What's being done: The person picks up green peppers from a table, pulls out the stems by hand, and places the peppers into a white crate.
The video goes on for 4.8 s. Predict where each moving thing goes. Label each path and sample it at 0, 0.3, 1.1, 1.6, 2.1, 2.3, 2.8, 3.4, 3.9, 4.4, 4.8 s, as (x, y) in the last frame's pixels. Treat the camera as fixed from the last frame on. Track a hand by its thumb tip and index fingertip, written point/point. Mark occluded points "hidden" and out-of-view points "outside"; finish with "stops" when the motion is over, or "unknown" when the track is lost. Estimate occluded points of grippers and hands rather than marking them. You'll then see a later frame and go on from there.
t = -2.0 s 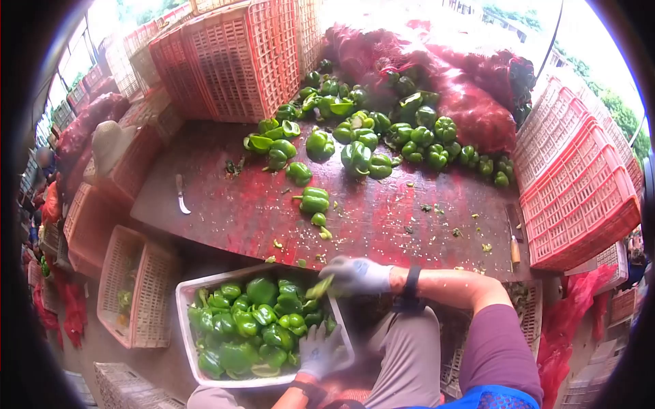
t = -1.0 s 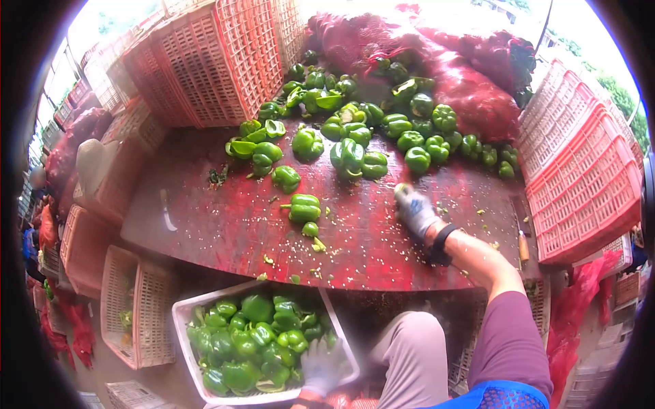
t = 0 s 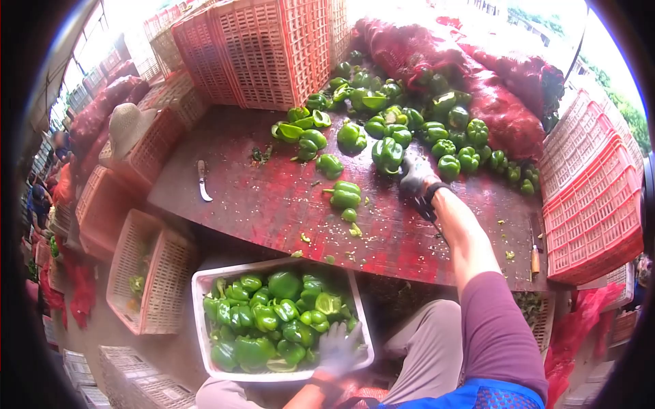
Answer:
split green bell pepper: (407, 165) (393, 217) (285, 355) (302, 351) (341, 363) (346, 347) (346, 347) (346, 347) (346, 347) hidden hidden
large green bell pepper: (387, 155) (387, 155) (387, 155) (387, 155) (387, 155) (387, 155) (387, 155) (388, 164) (295, 327) (296, 338) (315, 318)
left hand: (365, 348)/(359, 323) (364, 347)/(358, 325) (263, 354)/(271, 336) (304, 363)/(297, 349) (332, 360)/(315, 340) (339, 357)/(329, 337) (336, 351)/(332, 329) (339, 350)/(337, 326) (287, 337)/(282, 317) (253, 388)/(256, 355) (253, 374)/(234, 348)
right hand: (403, 182)/(404, 163) (413, 208)/(391, 197) (294, 378)/(292, 361) (305, 375)/(303, 366) (488, 300)/(490, 296) (517, 316)/(522, 306) (468, 249)/(478, 226) (386, 161)/(393, 146) (301, 355)/(287, 322) (311, 321)/(303, 304) (319, 316)/(316, 302)

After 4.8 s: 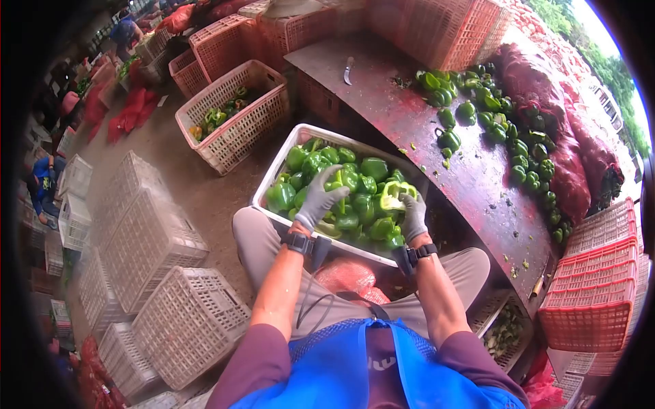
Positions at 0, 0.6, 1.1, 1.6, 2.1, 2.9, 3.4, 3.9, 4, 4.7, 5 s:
large green bell pepper: (395, 196) (389, 205) (372, 206) (373, 209) (387, 231) (387, 231) (387, 231) hidden hidden hidden hidden
green bell pepper with long stem: (448, 141) (448, 141) (448, 141) (448, 141) (448, 141) (448, 141) (430, 159) (368, 189) (368, 191) (367, 188) (360, 188)
left hand: (348, 190)/(340, 167) (364, 209)/(356, 192) (369, 204)/(381, 205) (370, 209)/(380, 208) (369, 237)/(376, 216) (381, 218)/(383, 189) (381, 211)/(381, 188) (359, 180)/(369, 172) (360, 183)/(366, 172) (359, 201)/(357, 187) (335, 193)/(335, 184)
right hand: (401, 195)/(402, 186) (401, 201)/(399, 189) (387, 230)/(374, 209) (371, 217)/(373, 202) (517, 255)/(519, 247) (482, 196)/(493, 174) (422, 159)/(431, 150) (379, 190)/(381, 169) (381, 193)/(388, 169) (372, 179)/(376, 178) (382, 171)/(377, 169)

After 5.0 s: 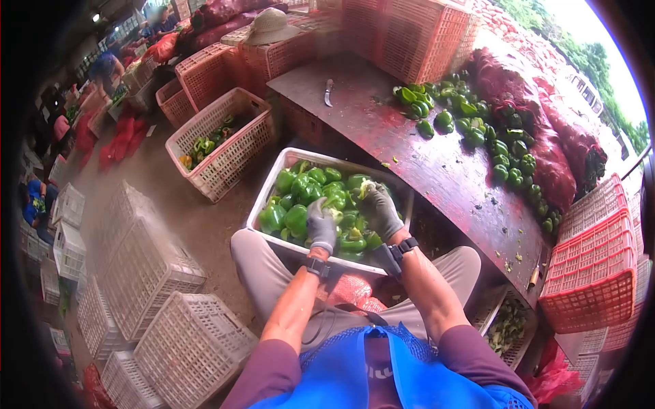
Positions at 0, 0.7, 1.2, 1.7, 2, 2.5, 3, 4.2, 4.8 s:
left hand: (324, 210)/(324, 201) (359, 214)/(353, 201) (349, 206)/(347, 203) (355, 205)/(354, 204) (359, 211)/(360, 204) (369, 233)/(374, 219) (358, 225)/(359, 207) stops
right hand: (367, 185)/(362, 183) (349, 200)/(348, 197) (350, 200)/(354, 192) (355, 197)/(355, 191) (382, 168)/(384, 165) (509, 301)/(515, 299) (452, 228)/(452, 215) (524, 307)/(526, 302) (369, 229)/(369, 225)

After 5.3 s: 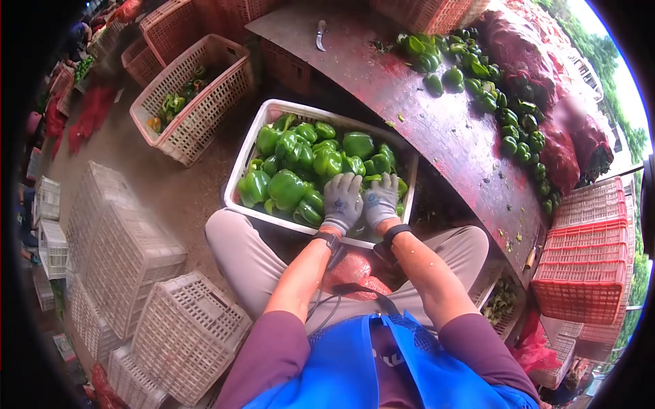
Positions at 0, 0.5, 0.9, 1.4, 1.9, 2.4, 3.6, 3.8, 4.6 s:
glossy green bell pepper: (486, 103) (486, 103) (486, 103) (486, 103) (486, 103) (474, 101) (366, 183) (362, 178) (356, 168)
thin green pepper strip: hidden (447, 194) (429, 177) (419, 191) hidden hidden hidden hidden hidden
left hand: (360, 197)/(359, 176) (362, 198)/(363, 181) (362, 200)/(364, 183) (394, 202)/(400, 177) (392, 200)/(394, 175) (392, 201)/(396, 175) (361, 178)/(361, 166) (356, 175)/(358, 163) (358, 169)/(357, 169)
right hand: (368, 195)/(369, 193) (458, 194)/(448, 193) (440, 181)/(427, 177) (416, 208)/(415, 200) (484, 117)/(498, 106) (474, 98)/(475, 91) (371, 180)/(368, 161) (377, 172)/(367, 157) (371, 168)/(364, 151)

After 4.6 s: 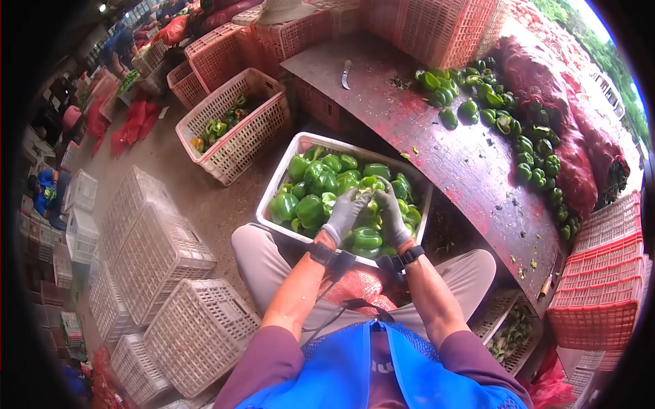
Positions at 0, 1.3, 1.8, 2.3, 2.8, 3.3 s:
glossy green bell pepper: (367, 192) (359, 196) (364, 200) (355, 198) (344, 200) (332, 193)
left hand: (368, 193)/(369, 194) (365, 202)/(366, 199) (365, 207)/(362, 200) (360, 201)/(359, 198) (348, 202)/(347, 195) (337, 196)/(337, 191)
right hand: (377, 191)/(373, 178) (368, 199)/(372, 187) (372, 195)/(370, 189) (368, 200)/(370, 189) (350, 201)/(350, 192) (356, 189)/(362, 176)

